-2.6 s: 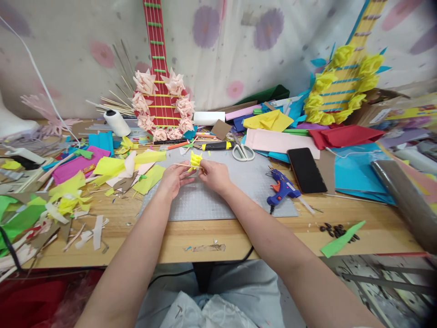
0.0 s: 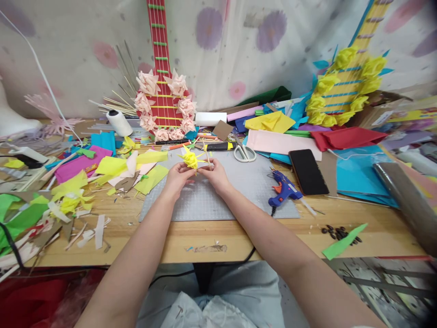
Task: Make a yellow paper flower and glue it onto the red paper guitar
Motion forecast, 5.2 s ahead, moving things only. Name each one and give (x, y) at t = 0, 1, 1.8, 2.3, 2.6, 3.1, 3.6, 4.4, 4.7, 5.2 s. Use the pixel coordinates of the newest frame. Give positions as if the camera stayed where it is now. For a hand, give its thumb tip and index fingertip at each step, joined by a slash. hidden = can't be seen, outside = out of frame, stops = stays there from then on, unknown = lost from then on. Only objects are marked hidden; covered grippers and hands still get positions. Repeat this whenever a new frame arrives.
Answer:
thin wooden stick: (207, 155) (211, 153) (192, 166) stops
left hand: (198, 170)/(191, 166) (194, 166)/(194, 164) (187, 164)/(179, 160) (190, 166)/(178, 154) (189, 165)/(179, 154) (185, 163)/(178, 157) (183, 161)/(173, 161) (185, 164)/(176, 160) (185, 163)/(175, 160) (191, 165)/(181, 159)
right hand: (198, 170)/(204, 162) (199, 167)/(206, 160) (198, 166)/(201, 170) (200, 166)/(204, 171) (199, 167)/(204, 173) (194, 171)/(197, 173) (196, 170)/(196, 176) (198, 169)/(200, 175) (199, 170)/(203, 162) (196, 167)/(195, 158)

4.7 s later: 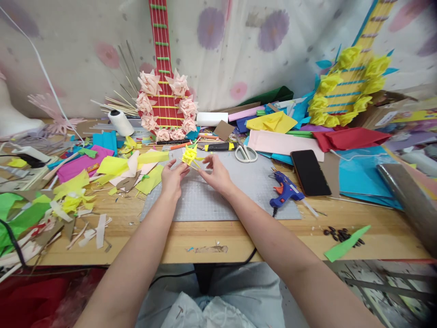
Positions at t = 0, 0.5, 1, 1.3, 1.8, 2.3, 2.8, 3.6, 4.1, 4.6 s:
left hand: (186, 163)/(176, 160) (192, 165)/(182, 159) (192, 164)/(179, 162) (188, 163)/(174, 164) (184, 161)/(170, 164) (183, 162)/(171, 163) (182, 163)/(169, 165) (189, 166)/(173, 159) (188, 166)/(172, 161) (188, 166)/(172, 163)
right hand: (200, 170)/(204, 162) (197, 167)/(196, 158) (197, 166)/(196, 157) (197, 169)/(200, 161) (195, 171)/(201, 175) stops

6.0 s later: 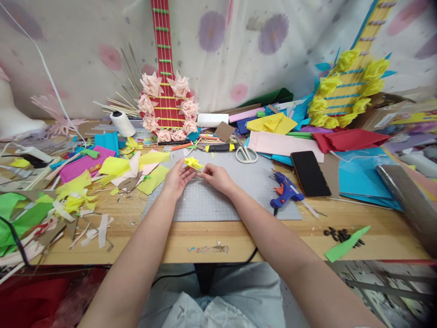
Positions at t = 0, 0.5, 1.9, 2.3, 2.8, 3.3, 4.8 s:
yellow paper flower: (193, 163) (189, 164) (198, 169) (204, 157) (201, 162) (206, 162) (205, 163)
thin wooden stick: (199, 171) (196, 173) (214, 160) (221, 154) (217, 155) (222, 147) (222, 148)
left hand: (184, 159)/(186, 162) (186, 162)/(185, 162) (195, 164)/(192, 163) (192, 164)/(192, 166) (190, 163)/(190, 165) (198, 170)/(195, 159) (198, 171)/(198, 162)
right hand: (198, 174)/(205, 177) (199, 177)/(205, 177) (205, 168)/(210, 169) (211, 160)/(216, 163) (208, 165)/(212, 167) (215, 162)/(219, 162) (214, 163)/(217, 163)

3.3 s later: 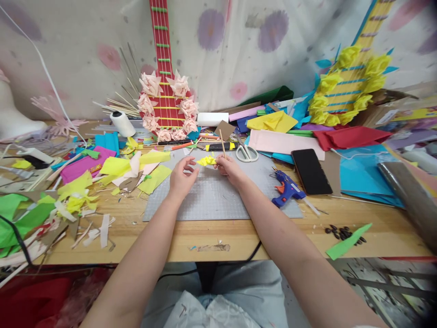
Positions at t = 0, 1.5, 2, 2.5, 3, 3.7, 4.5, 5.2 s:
yellow paper flower: (207, 161) (206, 162) (203, 162) (201, 162) (203, 161) (202, 161) (201, 160) (194, 156)
thin wooden stick: (223, 146) (222, 147) (218, 153) (216, 155) (216, 156) (214, 161) (211, 167) (197, 164)
left hand: (198, 169)/(195, 158) (199, 170)/(199, 162) (194, 167)/(197, 162) (194, 164)/(191, 160) (192, 163)/(188, 162) (194, 165)/(189, 158) (194, 164)/(188, 160) (191, 164)/(183, 157)
right hand: (216, 161)/(219, 161) (214, 162)/(218, 162) (211, 168)/(213, 166) (208, 171)/(212, 169) (210, 171)/(214, 169) (210, 172)/(212, 170) (209, 170)/(209, 170) (201, 166)/(204, 173)

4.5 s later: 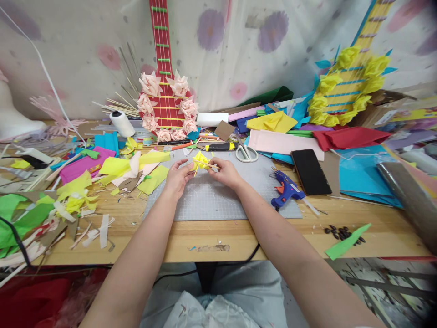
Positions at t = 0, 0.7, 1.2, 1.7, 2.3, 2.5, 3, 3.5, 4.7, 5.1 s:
yellow paper flower: (201, 160) (193, 156) (195, 157) (196, 157) (192, 159) (191, 158) (190, 155) (196, 157) (197, 157) (189, 154)
thin wooden stick: (211, 168) (197, 165) (199, 167) (202, 167) (198, 168) (197, 168) (198, 168) (209, 175) (207, 173) (198, 167)
left hand: (194, 164)/(188, 160) (190, 164)/(182, 157) (194, 167)/(180, 158) (192, 166)/(181, 160) (188, 163)/(175, 163) (187, 162)/(173, 164) (186, 161)/(176, 162) (189, 163)/(183, 159) (189, 163)/(179, 162) (182, 160)/(172, 162)
right hand: (209, 170)/(209, 170) (200, 166)/(204, 174) (202, 166)/(209, 171) (200, 167)/(207, 177) (199, 170)/(201, 174) (199, 170)/(200, 173) (197, 171)/(201, 166) (208, 166)/(201, 161) (206, 171)/(202, 159) (199, 172)/(206, 173)

